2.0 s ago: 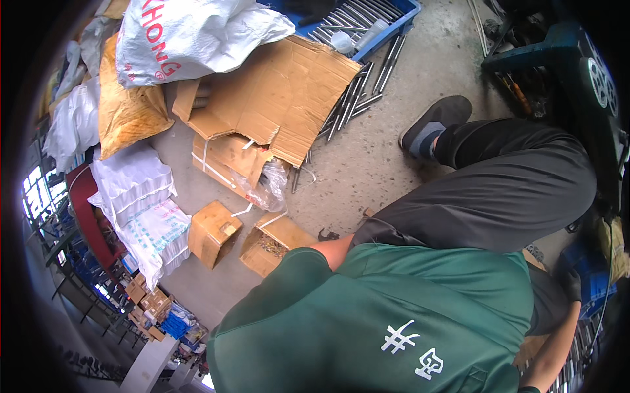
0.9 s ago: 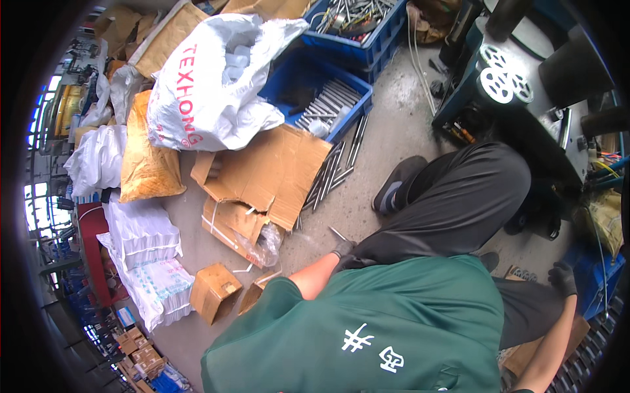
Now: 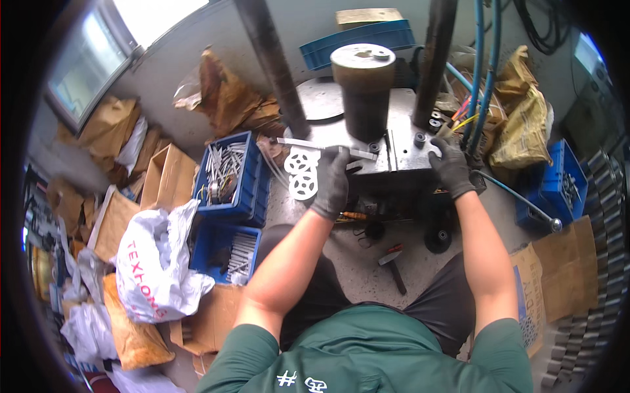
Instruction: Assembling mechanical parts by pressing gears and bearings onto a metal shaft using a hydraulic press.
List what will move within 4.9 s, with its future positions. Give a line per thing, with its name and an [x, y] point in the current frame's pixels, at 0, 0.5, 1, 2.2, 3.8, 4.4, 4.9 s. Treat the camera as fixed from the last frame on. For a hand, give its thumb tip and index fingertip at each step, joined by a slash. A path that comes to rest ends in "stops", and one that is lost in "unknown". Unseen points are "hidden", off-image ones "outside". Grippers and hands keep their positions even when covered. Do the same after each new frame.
stepped steel shaft: [327, 148] [392, 169] [410, 175] [358, 169] [301, 187] [377, 220] [403, 203]
small steel bearing: [435, 149] [422, 146] [432, 137] [367, 165] hidden [371, 217] [403, 201]
metal gear with four holes: [302, 186] [302, 186] [302, 186] [302, 186] [293, 189] [336, 197] [408, 235]
left hand: [349, 152]/[350, 151] [397, 191]/[399, 187] [400, 188]/[402, 186] [271, 171]/[271, 170] [306, 172]/[318, 171] [340, 194]/[336, 180] [414, 227]/[416, 213]
right hand: [431, 154]/[433, 141] [420, 149]/[423, 145] [429, 143]/[431, 140] [368, 153]/[359, 152] [305, 182]/[309, 181] [369, 215]/[362, 202] [416, 218]/[419, 189]

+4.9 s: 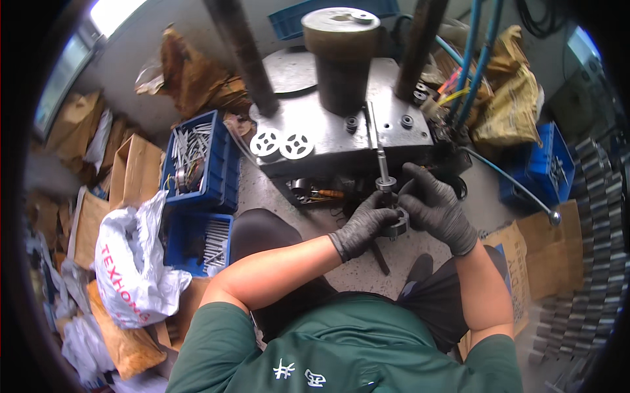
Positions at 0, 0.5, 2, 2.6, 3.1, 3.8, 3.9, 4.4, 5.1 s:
stepped steel shaft: [386, 185] [382, 190] [373, 176] outside outside outside outside outside outside
small steel bearing: [386, 183] [376, 176] [371, 165] outside outside outside outside outside outside
metal gear with four holes: [394, 223] [399, 211] [389, 195] [319, 6] [341, 7] [340, 9] [342, 10] [345, 10] [348, 10]
steel tube sleeve: [371, 124] [371, 124] [358, 106] outside outside outside outside outside outside
blue press lever with ball knob: [510, 178] [510, 178] [510, 178] [510, 178] [510, 178] [510, 178] [510, 178] [510, 178] [493, 192]
left hand: [399, 211]/[400, 194] [392, 196]/[408, 194] [388, 181]/[388, 177] outside outside [337, 6]/[325, 9] [337, 7]/[324, 9] outside outside
right hand: [403, 203]/[405, 169] [417, 201]/[412, 187] [397, 237]/[406, 233] [394, 238]/[394, 230] [397, 245]/[392, 234] [394, 256]/[391, 245] [396, 255]/[393, 244] [471, 223]/[471, 201] [494, 260]/[504, 249]

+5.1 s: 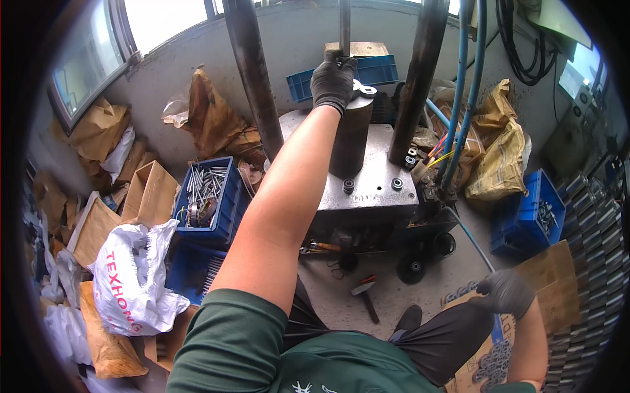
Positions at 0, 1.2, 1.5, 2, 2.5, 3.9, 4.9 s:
stepped steel shaft: [345, 64] [349, 65] [350, 65] [352, 66] [353, 66] [347, 69] [348, 77]
steel tube sleeve: [345, 27] [350, 28] [351, 28] [354, 28] [355, 29] [348, 35] [348, 41]
left hand: [355, 60]/[341, 55] [352, 65]/[346, 55] [352, 67]/[346, 56] [359, 69]/[348, 54] [358, 68]/[350, 55] [345, 54]/[351, 62] [340, 62]/[350, 64]
right hand: [472, 303]/[483, 293] [483, 288]/[486, 285] [485, 288]/[486, 285] [491, 283]/[487, 282] [491, 283]/[488, 282] [479, 293]/[478, 290] [487, 282]/[485, 279]

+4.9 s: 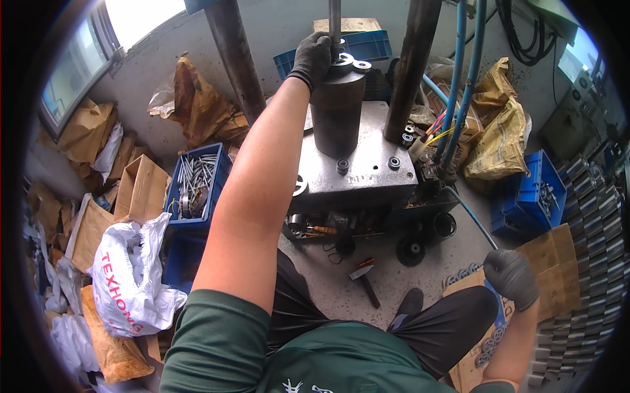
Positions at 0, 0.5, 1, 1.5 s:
blue press lever with ball knob: [475, 220] [477, 216] [477, 219] [494, 209]
right hand: [491, 267]/[489, 263] [493, 262]/[490, 253] [493, 261]/[490, 252] [518, 208]/[519, 197]

